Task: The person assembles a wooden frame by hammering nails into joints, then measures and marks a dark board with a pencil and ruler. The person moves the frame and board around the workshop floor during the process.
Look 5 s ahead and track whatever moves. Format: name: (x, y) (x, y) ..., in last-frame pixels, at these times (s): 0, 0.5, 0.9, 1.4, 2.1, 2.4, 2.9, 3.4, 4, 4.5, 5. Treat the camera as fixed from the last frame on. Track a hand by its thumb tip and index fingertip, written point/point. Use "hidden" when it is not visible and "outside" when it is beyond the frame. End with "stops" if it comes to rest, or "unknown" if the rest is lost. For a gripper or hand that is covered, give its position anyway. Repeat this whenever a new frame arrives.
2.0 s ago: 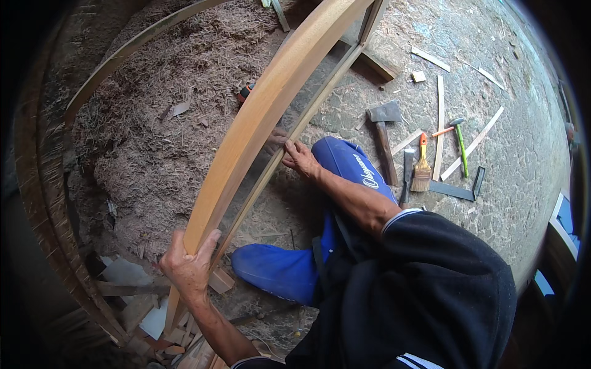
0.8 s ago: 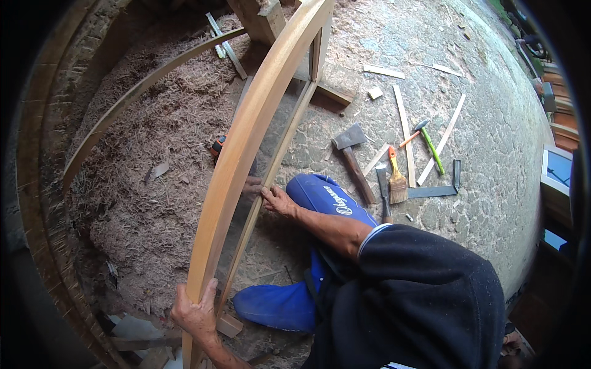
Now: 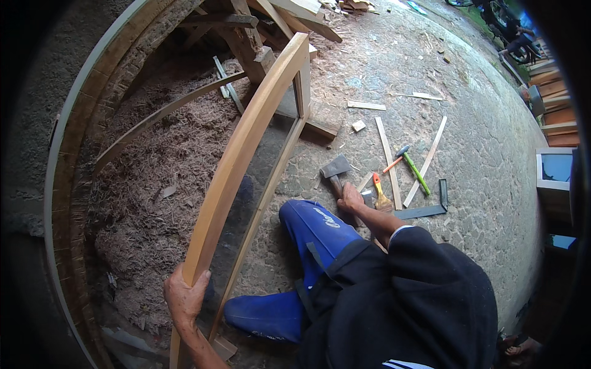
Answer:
hatchet with wooden handle: (341, 186) (359, 82) (305, 15) (297, 15) (298, 25) (299, 19) (301, 15) (303, 15) (303, 22) stops
right hand: (339, 201)/(346, 190) (339, 91)/(341, 80) (320, 38)/(310, 21) (322, 35)/(306, 20) (313, 38)/(304, 24) (319, 33)/(310, 24) (320, 26)/(310, 15) (315, 28)/(305, 14) (321, 36)/(307, 26) (318, 36)/(303, 23) (319, 35)/(304, 22)

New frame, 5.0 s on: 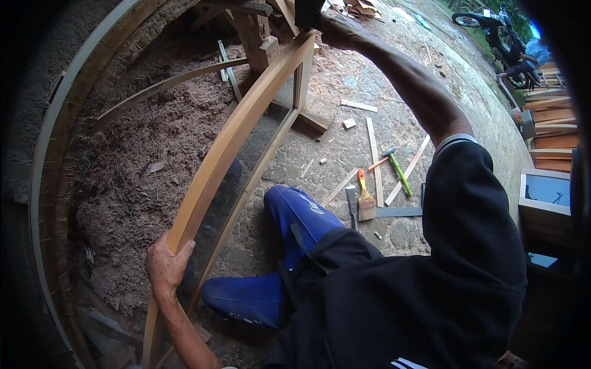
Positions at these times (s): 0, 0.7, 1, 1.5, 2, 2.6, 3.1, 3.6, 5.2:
wooden window frame with glass pane: (228, 184) (229, 183) (229, 180) (230, 180) (231, 177) (230, 179) (231, 177) (233, 175) (185, 295)
hatchet with wooden handle: (312, 16) (313, 21) (314, 15) (314, 12) (311, 15) (311, 15) (313, 12) (313, 12) (349, 159)
left hand: (191, 244)/(181, 236) (192, 245)/(182, 237) (191, 244)/(181, 237) (191, 244)/(182, 237) (192, 245)/(182, 237) (191, 243)/(182, 236) (192, 243)/(182, 236) (192, 244)/(182, 237) (165, 312)/(154, 318)
right hand: (326, 32)/(314, 18) (327, 31)/(316, 16) (327, 29)/(316, 14) (324, 26)/(315, 11) (324, 32)/(319, 18) (324, 32)/(318, 19) (325, 30)/(316, 14) (322, 30)/(315, 17) (350, 176)/(343, 161)

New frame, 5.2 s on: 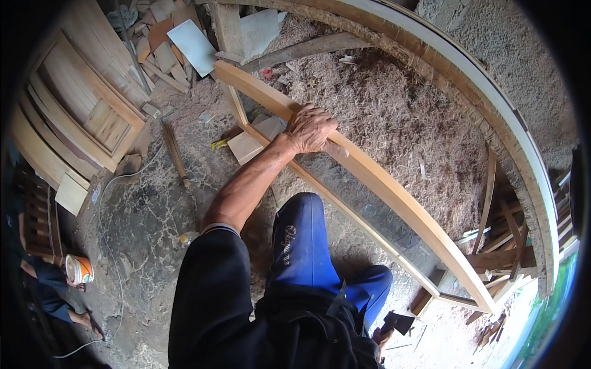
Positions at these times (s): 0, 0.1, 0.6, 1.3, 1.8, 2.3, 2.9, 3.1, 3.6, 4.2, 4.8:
wooden window frame with glass pane: (356, 189) (356, 183) (318, 157) (298, 147) (295, 147) (293, 146) (298, 146) (296, 144) (288, 134) stops
hatchet with wooden handle: (392, 330) (402, 326) (420, 153) (247, 60) (255, 51) (293, 66) (220, 70) (174, 92) (215, 96) (223, 100) (221, 122)
left hand: (345, 159)/(324, 131) (349, 157)/(329, 131) (341, 117)/(321, 119) (339, 117)/(325, 123) (337, 109)/(328, 105) (331, 98)/(315, 91) (258, 90)/(241, 82) (204, 102)/(192, 97) (211, 118)/(208, 113) (212, 123)/(213, 117) (216, 139)/(216, 134)
right hand: (378, 331)/(389, 325) (387, 327)/(402, 319) (386, 162)/(400, 150) (255, 71)/(260, 57) (258, 60)/(268, 54) (284, 56)/(285, 61) (293, 115)/(300, 92) (291, 108)/(300, 94) (287, 107)/(297, 93) (292, 106)/(303, 94) (290, 108)/(300, 97)

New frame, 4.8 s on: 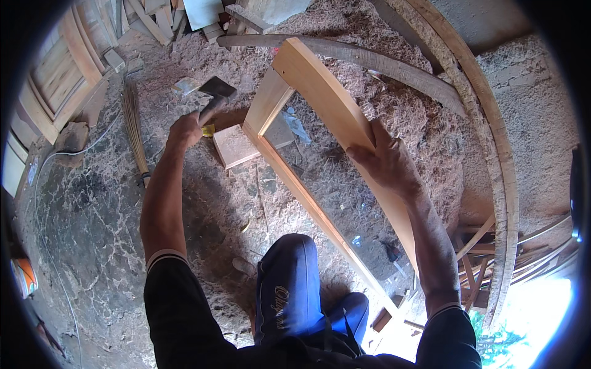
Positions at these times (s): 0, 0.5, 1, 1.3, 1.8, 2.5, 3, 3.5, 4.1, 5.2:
wooden window frame with glass pane: (332, 177) (337, 179) (342, 181) (355, 191) (392, 263) (404, 268) (402, 260) (404, 262) (406, 288) (378, 354)
hatchet with wooden handle: (209, 105) (225, 117) (230, 110) (211, 143) hidden hidden (220, 198) stops
left hand: (196, 128)/(198, 120) (205, 135)/(208, 125) (212, 135)/(211, 121) (217, 179)/(205, 170) (277, 157)/(258, 123) (412, 220)/(429, 203) (413, 212)/(429, 195) (412, 219)/(430, 201) (406, 260)/(411, 246) (415, 355)/(427, 333)
right hand: (354, 147)/(365, 134) (356, 149)/(369, 137) (357, 151)/(370, 136) (347, 147)/(356, 130) (338, 153)/(348, 135) (320, 295)/(321, 287) (329, 284)/(330, 279) (328, 278)/(329, 273) (364, 282)/(350, 273) (351, 322)/(354, 317)

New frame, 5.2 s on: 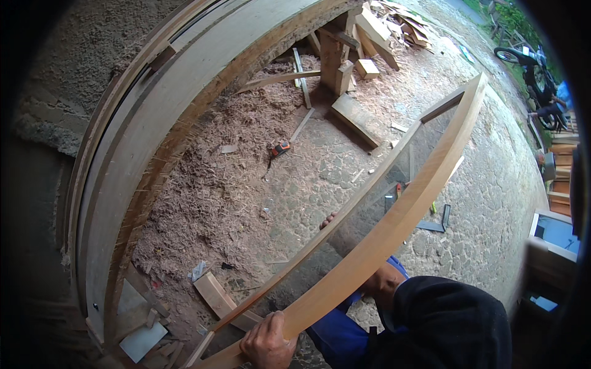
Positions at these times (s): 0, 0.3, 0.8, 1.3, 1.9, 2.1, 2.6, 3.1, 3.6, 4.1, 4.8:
wooden window frame with glass pane: (365, 235) (415, 233) (433, 189) hidden hidden hidden hidden hidden hidden hidden hidden
left hand: (301, 322)/(282, 315) outside unknown
right hand: (345, 217)/(337, 217) (389, 233)/(380, 234) (474, 231)/(449, 226) (529, 242)/(511, 224) unknown

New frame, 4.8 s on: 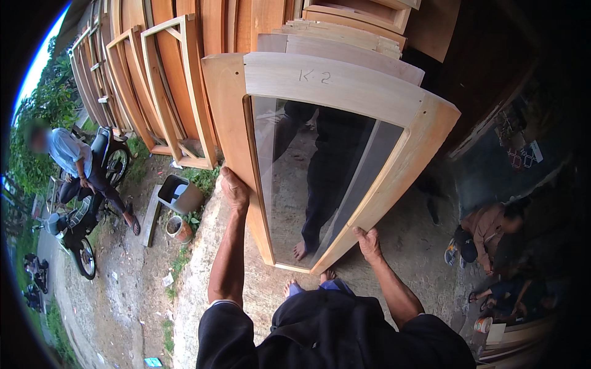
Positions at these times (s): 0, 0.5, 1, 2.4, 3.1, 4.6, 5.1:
wooden window frame with glass pane: (309, 180) (317, 169) (311, 166) (312, 155) (314, 167) stops
left hand: (221, 169)/(239, 169) (279, 154)/(254, 145) (277, 154)/(253, 142) (278, 148)/(253, 141) (278, 236)/(270, 234) (269, 295)/(262, 300) (334, 274)/(330, 272)
right hand: (354, 228)/(353, 227) (359, 196)/(366, 198) (359, 194)/(365, 194) (311, 206)/(313, 177) (348, 284)/(349, 283) (336, 323)/(335, 324) (355, 336)/(353, 337)

